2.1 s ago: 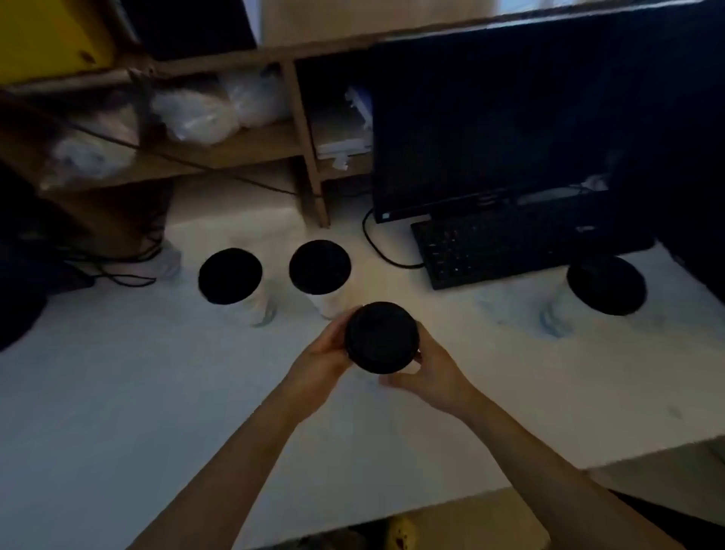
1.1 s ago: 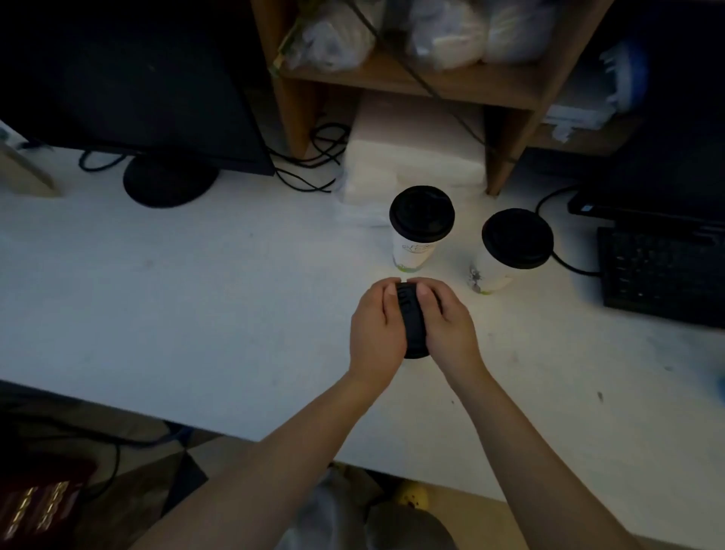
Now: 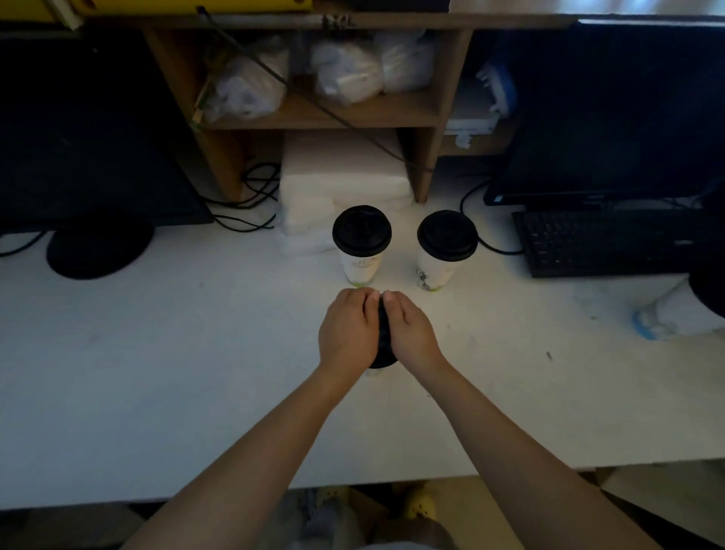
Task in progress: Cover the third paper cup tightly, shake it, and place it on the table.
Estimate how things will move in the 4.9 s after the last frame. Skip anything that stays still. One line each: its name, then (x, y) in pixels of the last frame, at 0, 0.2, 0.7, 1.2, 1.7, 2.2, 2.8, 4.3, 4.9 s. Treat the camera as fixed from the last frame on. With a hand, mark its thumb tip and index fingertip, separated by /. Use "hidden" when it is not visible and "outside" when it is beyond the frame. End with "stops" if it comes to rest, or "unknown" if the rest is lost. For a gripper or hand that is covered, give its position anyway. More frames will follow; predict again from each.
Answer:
white paper cup with black lid: (382, 339) (385, 337) (384, 353) (385, 357) (378, 351) (375, 345) (403, 313) (400, 229) (399, 220)
left hand: (369, 290)/(373, 298) (370, 291)/(374, 295) (411, 300)/(404, 294) (410, 301)/(397, 295) (415, 316)/(399, 306) (396, 310)/(369, 302) (449, 275)/(425, 260) (329, 178)/(342, 138) (378, 227)/(360, 146)
right hand: (387, 293)/(372, 310) (387, 293)/(370, 306) (404, 373)/(395, 330) (365, 379)/(369, 320) (363, 375)/(369, 323) (357, 380)/(363, 320) (381, 350)/(402, 302) (443, 211)/(447, 193) (481, 170)/(420, 211)

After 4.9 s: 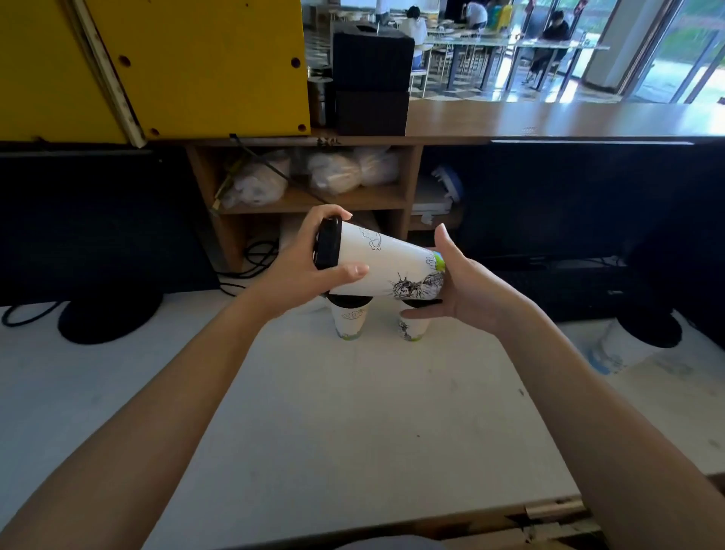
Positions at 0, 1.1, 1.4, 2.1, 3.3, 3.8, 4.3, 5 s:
white paper cup with black lid: (379, 263) (379, 249) (383, 251) (376, 178) (391, 144) (370, 182) (366, 161) (353, 314)
left hand: (365, 266)/(351, 214) (358, 252)/(347, 207) (365, 284)/(362, 219) (374, 225)/(373, 203) (388, 187)/(374, 167) (334, 174)/(354, 186) (370, 141)/(366, 102) (355, 330)/(353, 284)
right hand: (431, 227)/(395, 260) (433, 229)/(400, 243) (423, 230)/(398, 241) (368, 142)/(373, 140) (382, 112)/(388, 93) (394, 199)/(405, 164) (370, 180)/(374, 150) (349, 337)/(365, 285)

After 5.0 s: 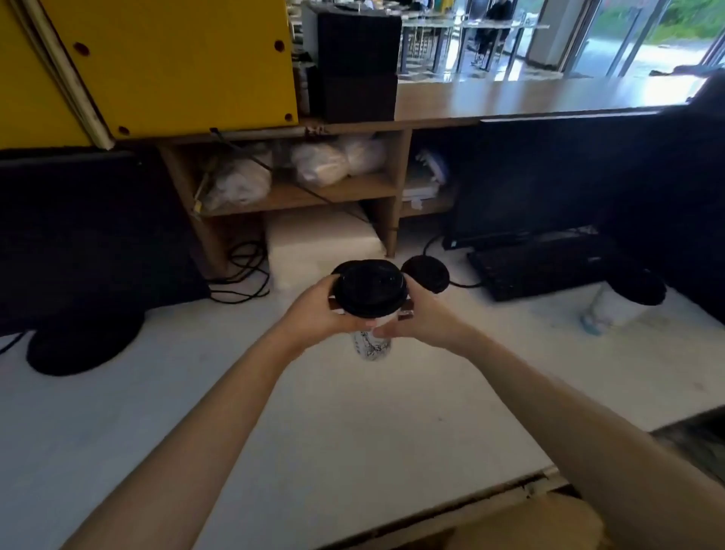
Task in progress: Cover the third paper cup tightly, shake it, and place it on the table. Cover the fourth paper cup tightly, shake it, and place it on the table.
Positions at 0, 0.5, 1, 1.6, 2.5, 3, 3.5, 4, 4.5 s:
white paper cup with black lid: (370, 308) (364, 345) stops
white paper cup with black lid: (621, 302) (621, 302) (621, 302) (621, 302) (634, 294) (579, 292) (521, 315) (517, 314) (508, 314)
left hand: (378, 324)/(367, 277) (369, 365)/(351, 323) (360, 391)/(344, 395) (513, 372)/(496, 372) (631, 309)/(615, 268) (578, 310)/(560, 265) (492, 296)/(488, 292) (489, 292)/(489, 288) (484, 282)/(485, 283)
right hand: (370, 332)/(376, 276) (366, 374)/(369, 323) (386, 374)/(384, 341) (548, 370)/(549, 367) (629, 313)/(630, 284) (574, 312)/(568, 278) (508, 338)/(518, 299) (503, 288)/(495, 293) (516, 291)/(501, 294)

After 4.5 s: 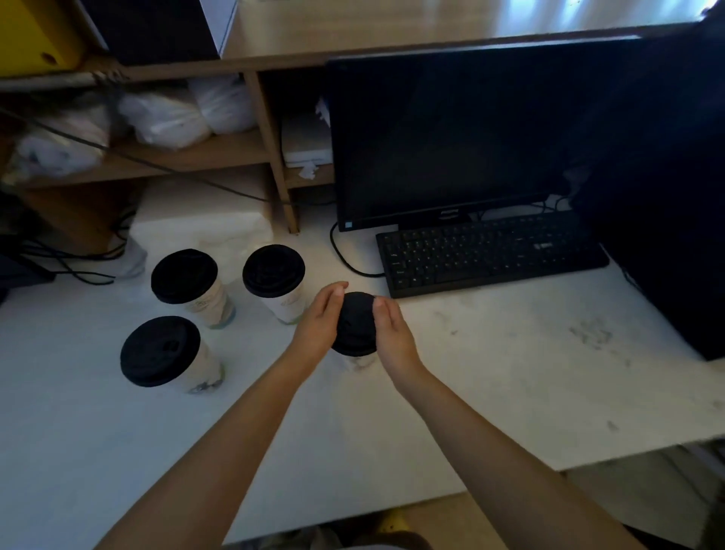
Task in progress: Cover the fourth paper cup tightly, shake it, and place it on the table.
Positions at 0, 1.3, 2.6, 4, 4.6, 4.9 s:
white paper cup with black lid: (357, 329) (358, 351) (363, 345) (345, 268) (262, 210) (228, 231)
left hand: (338, 286)/(351, 283) (370, 298)/(366, 291) (384, 310)/(377, 300) (361, 247)/(337, 203) (232, 243)/(191, 140) (183, 266)/(168, 108)
right hand: (376, 299)/(364, 300) (395, 341)/(379, 324) (347, 377)/(359, 332) (342, 305)/(368, 241) (326, 140)/(318, 203) (315, 188)/(319, 209)

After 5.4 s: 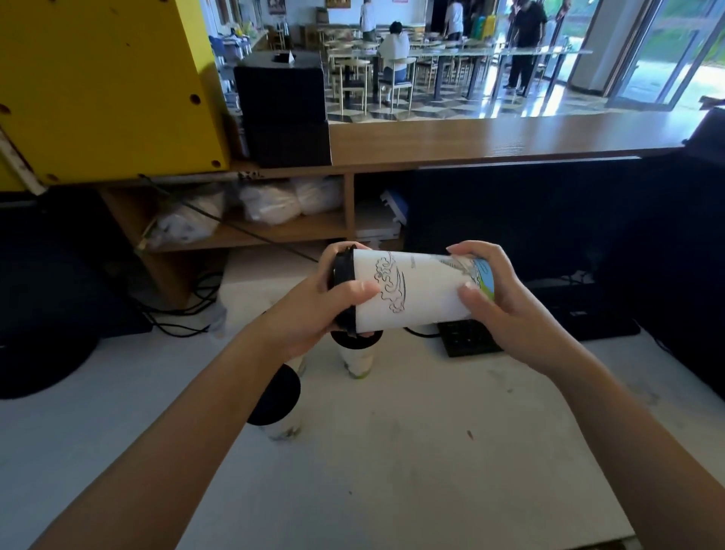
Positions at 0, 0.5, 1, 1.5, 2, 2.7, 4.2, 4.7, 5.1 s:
white paper cup with black lid: (411, 290) (417, 302) (413, 298) (417, 293) (413, 292) (421, 262) (420, 203) (370, 278) (284, 310)
left hand: (375, 290)/(373, 254) (401, 331)/(388, 258) (384, 282)/(383, 260) (404, 321)/(391, 240) (384, 287)/(381, 257) (398, 303)/(381, 252) (411, 267)/(422, 267) (343, 279)/(370, 273) (258, 310)/(276, 302)
right hand: (458, 281)/(451, 253) (464, 264)/(453, 287) (452, 306)/(452, 268) (462, 271)/(433, 288) (450, 301)/(445, 256) (450, 231)/(445, 231) (439, 167)/(444, 169) (401, 273)/(395, 269) (388, 359)/(405, 343)

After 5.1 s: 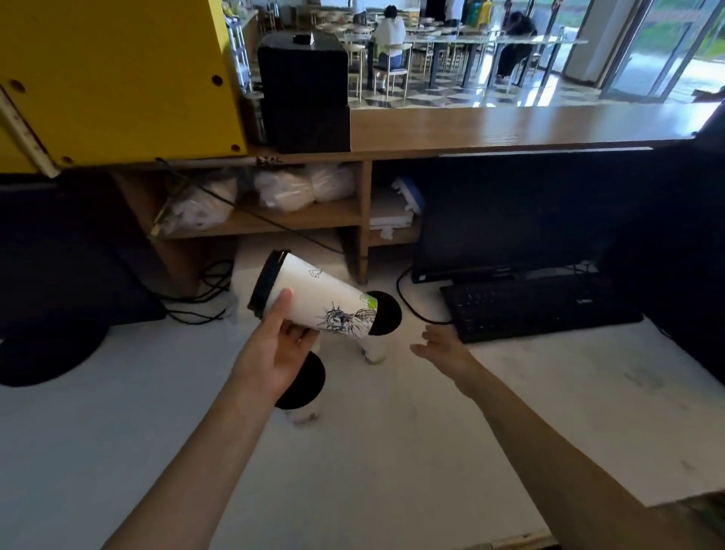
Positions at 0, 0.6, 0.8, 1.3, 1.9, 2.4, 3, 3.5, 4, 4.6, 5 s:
white paper cup with black lid: (301, 391) (301, 391) (301, 391) (301, 391) (301, 391) (301, 391) (301, 391) (301, 391) (301, 391) (286, 390) (238, 387)
white paper cup with black lid: (314, 296) (275, 300) (280, 281) (351, 149) (407, 81) (390, 96) (392, 107) stops
white paper cup with black lid: (379, 324) (369, 319) (384, 301) (482, 133) (481, 67) (450, 91) (446, 105) stops
left hand: (290, 296)/(303, 288) (264, 297)/(260, 272) (277, 280)/(273, 251) (365, 127)/(353, 108) (437, 58)/(417, 49) (415, 78)/(394, 68) (406, 93)/(378, 87) (361, 154)/(356, 161) (245, 345)/(251, 331) (301, 417)/(278, 366) (247, 393)/(236, 362)
right hand: (408, 345)/(423, 329) (364, 337)/(387, 307) (383, 310)/(405, 284) (460, 153)/(464, 139) (460, 69)/(472, 66) (438, 95)/(450, 86) (452, 101)/(455, 104) (434, 161)/(440, 150) (351, 359)/(360, 324) (300, 412)/(304, 372) (306, 357)/(326, 320)

